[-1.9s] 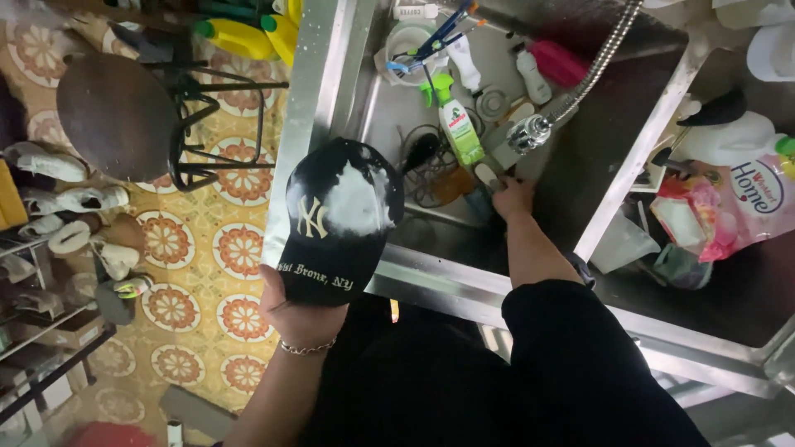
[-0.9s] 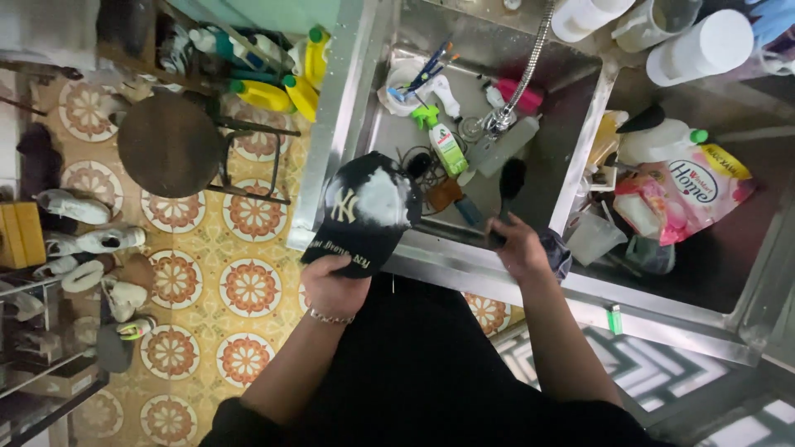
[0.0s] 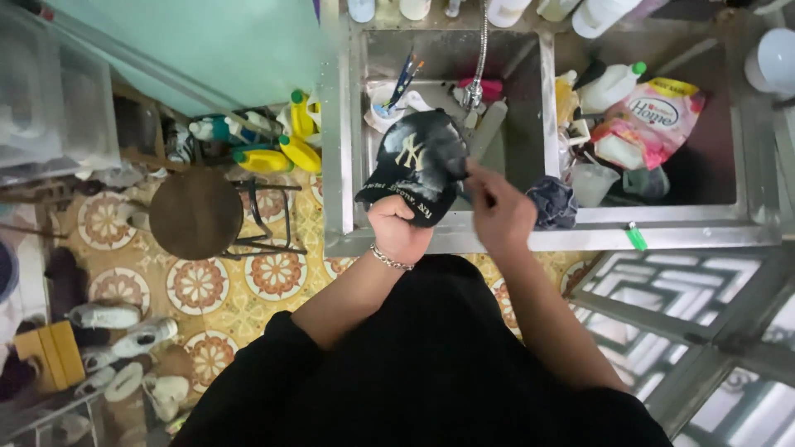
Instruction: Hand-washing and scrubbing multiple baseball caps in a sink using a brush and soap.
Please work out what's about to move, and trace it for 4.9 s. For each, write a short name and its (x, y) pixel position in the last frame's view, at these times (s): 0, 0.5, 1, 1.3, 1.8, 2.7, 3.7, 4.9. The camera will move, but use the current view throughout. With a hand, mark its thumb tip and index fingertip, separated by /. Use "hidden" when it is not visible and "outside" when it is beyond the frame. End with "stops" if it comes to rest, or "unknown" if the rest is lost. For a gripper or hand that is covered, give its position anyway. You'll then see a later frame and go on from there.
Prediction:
black NY baseball cap: (416, 164) (413, 161) (430, 144) (436, 137) (430, 133) (457, 104) (471, 90) (456, 78)
black scrub brush: (457, 171) (447, 163) (477, 137) (512, 113) (518, 136) (486, 171) (483, 174) (529, 111)
left hand: (408, 215)/(419, 171) (410, 220)/(403, 212) (447, 204)/(439, 215) (458, 199)/(443, 210) (455, 198)/(448, 216) (403, 150)/(433, 107) (384, 134)/(453, 87) (388, 126)/(430, 73)
right hand: (468, 184)/(465, 171) (466, 185)/(460, 180) (488, 154)/(487, 149) (513, 138)/(509, 127) (519, 152)/(517, 146) (492, 171)/(494, 169) (494, 167)/(494, 168) (520, 128)/(520, 125)

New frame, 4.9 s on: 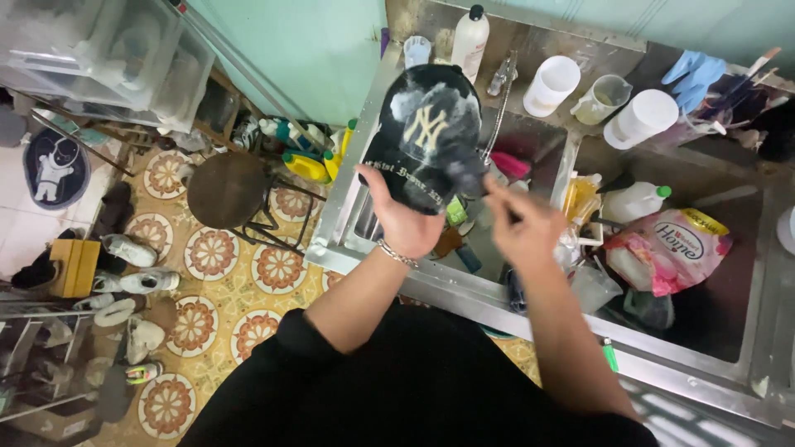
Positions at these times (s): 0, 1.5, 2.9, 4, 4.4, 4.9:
black NY baseball cap: (425, 134) (456, 157) (364, 197) (373, 165) (420, 167) (445, 179)
black scrub brush: (477, 180) (485, 159) (522, 62) (484, 203) (437, 169) (479, 184)
left hand: (351, 153)/(410, 125) (440, 226)/(445, 196) (365, 240)/(352, 214) (365, 171)/(374, 164) (411, 166)/(420, 183) (421, 170)/(434, 184)
right hand: (489, 198)/(487, 194) (489, 186)/(481, 183) (535, 102)/(532, 82) (490, 227)/(492, 220) (449, 197)/(456, 188) (480, 210)/(487, 200)

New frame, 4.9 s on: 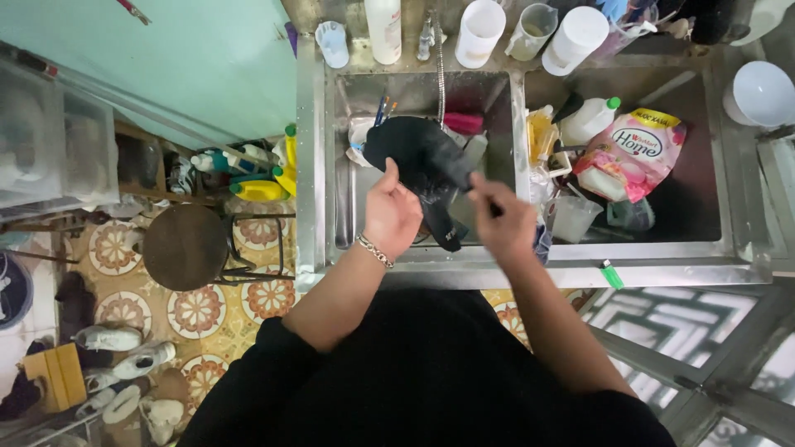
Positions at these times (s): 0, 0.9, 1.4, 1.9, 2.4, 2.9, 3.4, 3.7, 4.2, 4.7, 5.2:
black NY baseball cap: (416, 168) (413, 166) (396, 180) (356, 208) (368, 247) (369, 208) (375, 186) (372, 183) (361, 175) (342, 209) (355, 225)
black scrub brush: (462, 174) (439, 197) (458, 168) (467, 199) (463, 198) (463, 198) (463, 198) (463, 198) (463, 198) (463, 198) (462, 217)
squeeze bottle of yellow soap: (473, 151) (473, 151) (473, 151) (473, 151) (476, 153) (504, 131) (500, 74) (488, 89) (533, 89) (484, 171) (467, 138)
left hand: (389, 166)/(406, 177) (388, 157)/(407, 190) (379, 181)/(393, 199) (341, 222)/(354, 215) (345, 263)/(357, 248) (371, 224)/(362, 205) (345, 177)/(377, 159) (345, 176)/(383, 165) (329, 174)/(356, 160) (324, 223)/(326, 209) (334, 236)/(341, 224)
right hand: (465, 192)/(469, 180) (452, 208)/(453, 197) (464, 192)/(461, 185) (475, 211)/(477, 207) (458, 157)/(475, 164) (490, 149)/(517, 119) (433, 105)/(413, 95) (418, 118)/(409, 109) (556, 108)/(496, 59) (471, 166)/(504, 171) (461, 224)/(468, 233)

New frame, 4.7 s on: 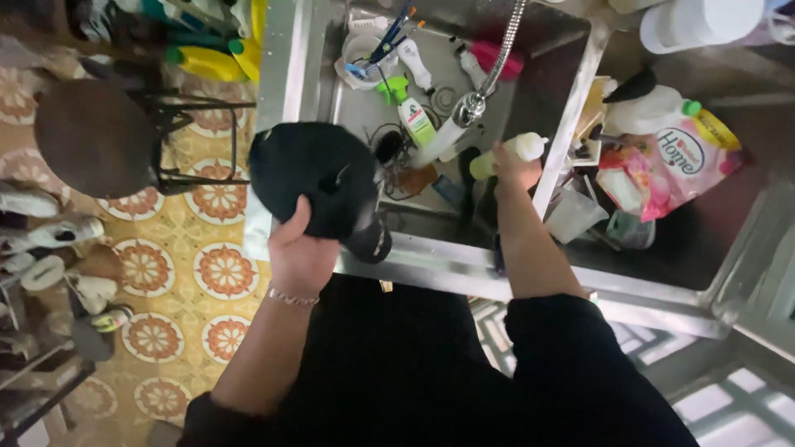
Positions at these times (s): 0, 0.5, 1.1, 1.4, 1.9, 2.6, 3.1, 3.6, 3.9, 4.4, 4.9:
black NY baseball cap: (320, 184) (335, 200) (329, 200) (357, 201) (389, 201) (414, 220) (426, 194) (423, 217) (430, 234) (436, 265) (423, 225)
black scrub brush: (470, 176) (457, 176) (477, 178) (393, 228) (447, 250) (499, 250) (452, 279) (507, 250) (515, 248) (453, 259) (495, 267)
squeeze bottle of yellow soap: (507, 155) (502, 107) stops
left hand: (293, 204)/(299, 177) (305, 216)/(316, 194) (311, 195)/(321, 243) (328, 188)/(352, 208) (345, 177)/(401, 181) (387, 192)/(424, 246) (379, 179)/(444, 188) (392, 204)/(465, 206) (396, 217)/(472, 223) (396, 217)/(433, 300) (377, 210)/(388, 288)
right hand: (492, 140)/(527, 152) (453, 181)/(457, 191) (478, 195)/(492, 177) (399, 231)/(403, 209) (441, 242)/(450, 224) (483, 244)/(495, 227) (451, 268)/(464, 255) (493, 247)/(501, 231) (494, 245)/(505, 232) (459, 254)/(471, 241) (487, 257)/(497, 244)

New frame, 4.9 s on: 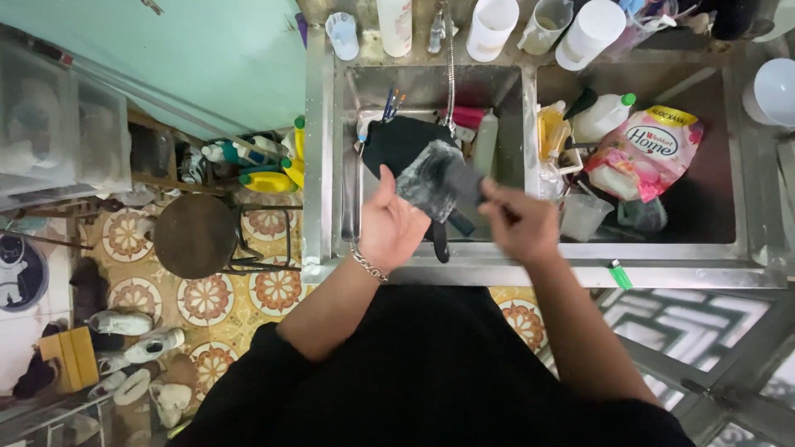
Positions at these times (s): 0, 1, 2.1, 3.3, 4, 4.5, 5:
black NY baseball cap: (415, 168) (409, 162) (413, 192) (406, 195) (397, 190) (399, 186) (388, 191)
black scrub brush: (472, 189) (487, 153) (448, 177) (443, 202) (434, 190) (434, 174) (423, 191)
left hand: (386, 169)/(403, 215) (382, 147)/(418, 138) (368, 169)/(430, 168) (352, 182)/(422, 167) (339, 174)/(411, 161) (365, 184)/(420, 168) (342, 182)/(396, 163)
right hand: (477, 207)/(480, 192) (495, 172)/(501, 155) (458, 193)/(461, 180) (459, 217)/(462, 205) (445, 206)/(446, 194) (445, 188)/(446, 172) (437, 204)/(437, 187)

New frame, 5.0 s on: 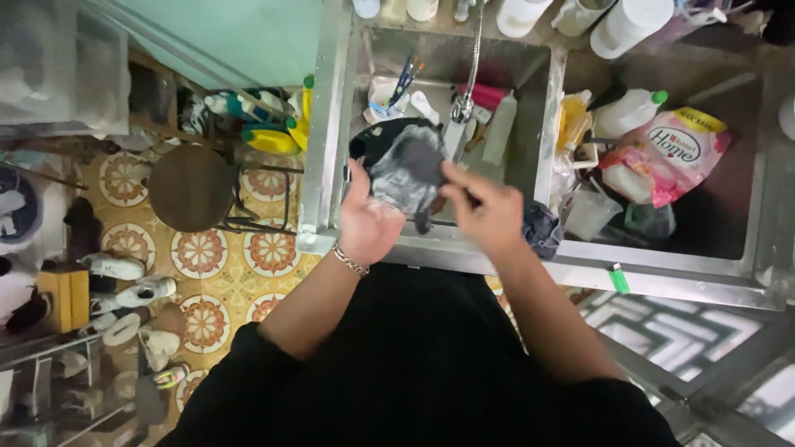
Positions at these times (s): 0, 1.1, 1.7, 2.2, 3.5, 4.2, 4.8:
black NY baseball cap: (397, 166) (400, 173) (450, 169) (457, 164) (450, 159) (452, 153) (449, 133)
black scrub brush: (435, 170) (502, 148) (487, 159) (470, 177) (456, 178) (479, 166) (532, 170)
left hand: (350, 150)/(410, 138) (402, 207)/(402, 182) (433, 138)/(474, 147) (409, 137)/(462, 152) (406, 131)/(453, 141) (404, 126)/(463, 127) (366, 102)/(439, 85)
right hand: (447, 186)/(449, 168) (510, 162)/(507, 164) (490, 185)/(497, 169) (477, 199)/(484, 184) (463, 195)/(467, 179) (477, 188)/(485, 171) (521, 165)/(511, 178)

